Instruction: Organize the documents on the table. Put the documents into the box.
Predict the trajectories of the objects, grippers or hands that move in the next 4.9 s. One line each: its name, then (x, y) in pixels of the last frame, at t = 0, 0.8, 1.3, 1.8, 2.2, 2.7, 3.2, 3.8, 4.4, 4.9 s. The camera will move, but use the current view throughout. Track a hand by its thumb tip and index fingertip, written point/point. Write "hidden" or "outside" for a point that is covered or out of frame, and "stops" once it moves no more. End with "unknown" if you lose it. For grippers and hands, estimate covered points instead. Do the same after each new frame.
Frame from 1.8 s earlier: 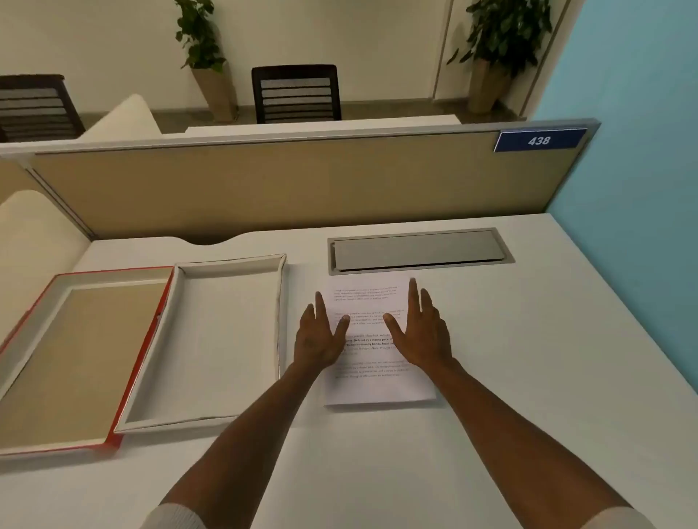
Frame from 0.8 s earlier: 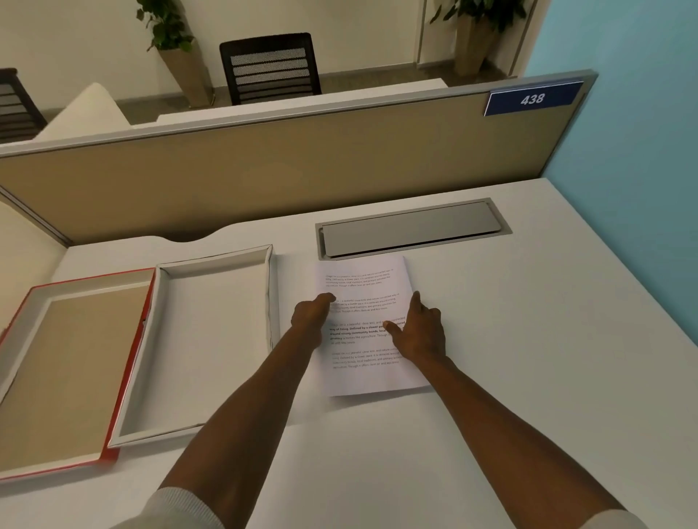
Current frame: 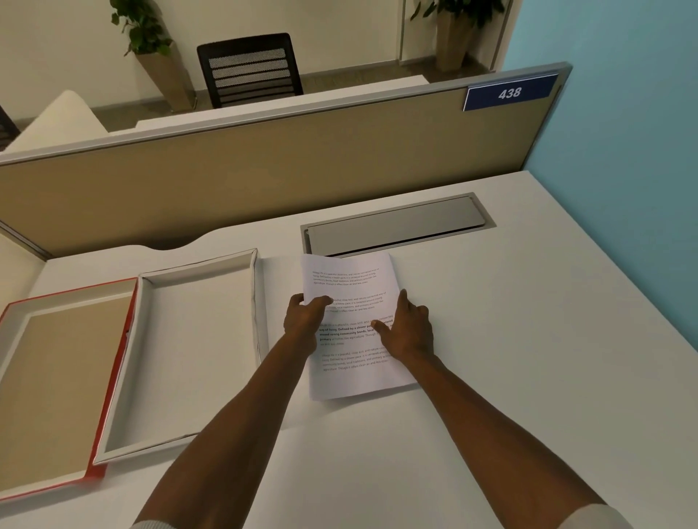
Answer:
stack of printed white documents: (354, 324) (365, 318) (371, 294) (371, 307) (375, 313) (349, 316) (211, 343) (168, 348) (165, 347) (171, 348)
left hand: (330, 299)/(308, 296) (332, 298)/(333, 288) (335, 302)/(327, 275) (341, 307)/(327, 283) (339, 318)/(324, 290) (294, 317)/(287, 292) (151, 323)/(161, 316) (129, 338)/(137, 330) (148, 349)/(145, 329) (169, 365)/(135, 323)
right hand: (371, 322)/(404, 292) (402, 278)/(398, 294) (421, 275)/(421, 277) (403, 303)/(418, 281) (410, 322)/(427, 298) (396, 315)/(405, 303) (270, 313)/(276, 302) (214, 319)/(230, 322) (214, 327)/(223, 325) (215, 342)/(237, 312)

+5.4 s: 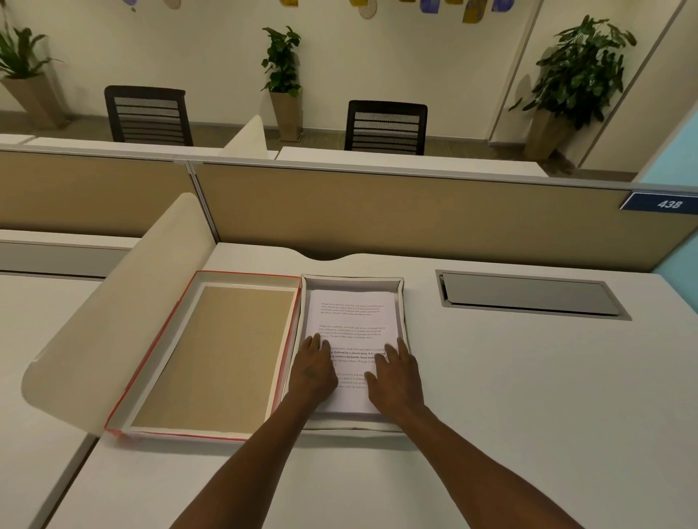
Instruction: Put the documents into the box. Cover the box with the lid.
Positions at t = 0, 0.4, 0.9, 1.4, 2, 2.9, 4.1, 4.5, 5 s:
red-edged box lid: (214, 352) (214, 352) (214, 352) (226, 352) (222, 332) (301, 322) (354, 338) (355, 343) (354, 348)
left hand: (334, 360)/(325, 336) (347, 374)/(329, 342) (234, 374)/(217, 349) (163, 388)/(138, 364) (138, 336)/(141, 315) (260, 334)/(253, 334) (293, 358)/(282, 341) (300, 366)/(284, 346) (296, 378)/(281, 354)
right hand: (364, 371)/(377, 349) (366, 375)/(377, 350) (286, 404)/(294, 367) (259, 427)/(265, 394) (258, 365)/(267, 344) (317, 294)/(316, 296) (413, 359)/(411, 344) (415, 371)/(416, 355) (415, 376)/(423, 358)

